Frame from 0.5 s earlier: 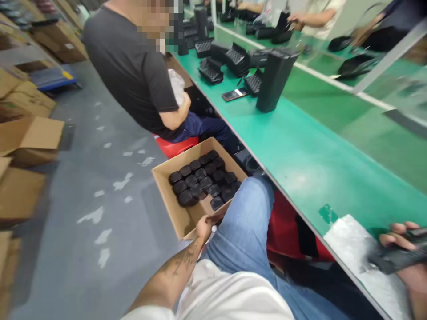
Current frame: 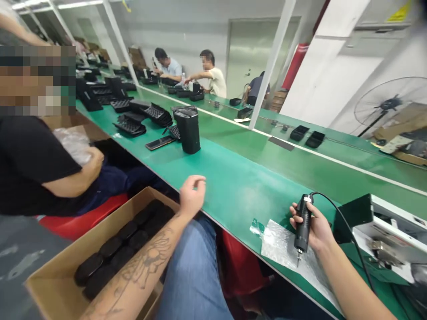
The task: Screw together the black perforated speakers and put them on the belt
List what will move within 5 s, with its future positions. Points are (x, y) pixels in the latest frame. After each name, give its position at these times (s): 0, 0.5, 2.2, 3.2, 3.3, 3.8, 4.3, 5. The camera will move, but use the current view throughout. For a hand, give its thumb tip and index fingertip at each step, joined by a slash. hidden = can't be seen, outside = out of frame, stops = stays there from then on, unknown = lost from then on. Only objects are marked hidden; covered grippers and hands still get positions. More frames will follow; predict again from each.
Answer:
left hand: (202, 183)/(204, 181) (302, 205)/(302, 199) (290, 213)/(297, 208) stops

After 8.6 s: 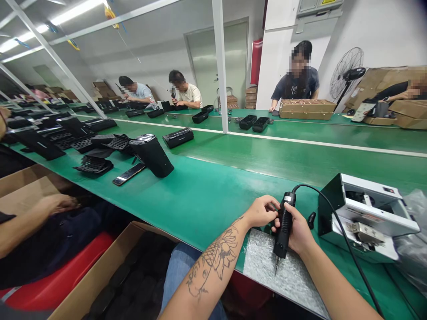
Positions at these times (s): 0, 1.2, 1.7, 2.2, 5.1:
left hand: (275, 215)/(279, 209) (274, 215)/(279, 210) (275, 215)/(279, 209) (265, 203)/(270, 199) unknown

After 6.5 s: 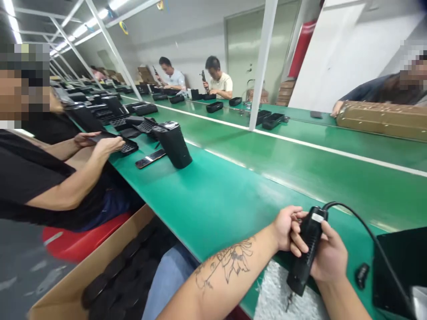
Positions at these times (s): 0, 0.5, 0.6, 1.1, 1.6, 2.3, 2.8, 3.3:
black corded electric screwdriver: (306, 252) (311, 272) (313, 272) (312, 251) (322, 249) (307, 238) (305, 236) (324, 245)
left hand: (300, 209)/(303, 219) (309, 217)/(305, 229) (307, 214)/(300, 230) (281, 193)/(283, 196) (189, 204)/(188, 205) (208, 216)/(207, 215) (206, 220)/(208, 215) (212, 227)/(213, 220)
right hand: (320, 220)/(300, 215) (316, 225)/(296, 232) (320, 225)/(298, 236) (332, 217)/(308, 210) (332, 223)/(351, 213) (317, 216)/(334, 211) (309, 210)/(333, 206) (268, 248)/(263, 242)

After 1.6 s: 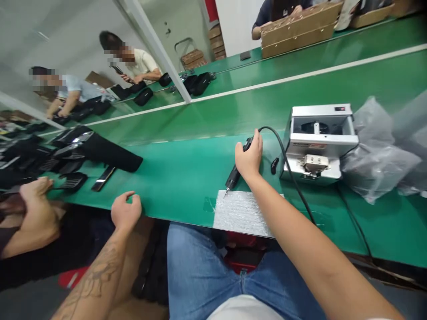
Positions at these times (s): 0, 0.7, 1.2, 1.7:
black corded electric screwdriver: (239, 166) (240, 166) (241, 165) (228, 162)
left hand: (139, 191)/(138, 193) (165, 192)/(166, 192) (167, 195)/(167, 191) (173, 197)/(172, 192)
right hand: (239, 146)/(253, 131) (238, 146)/(250, 137) (234, 146)/(248, 134) (200, 186)/(196, 184)

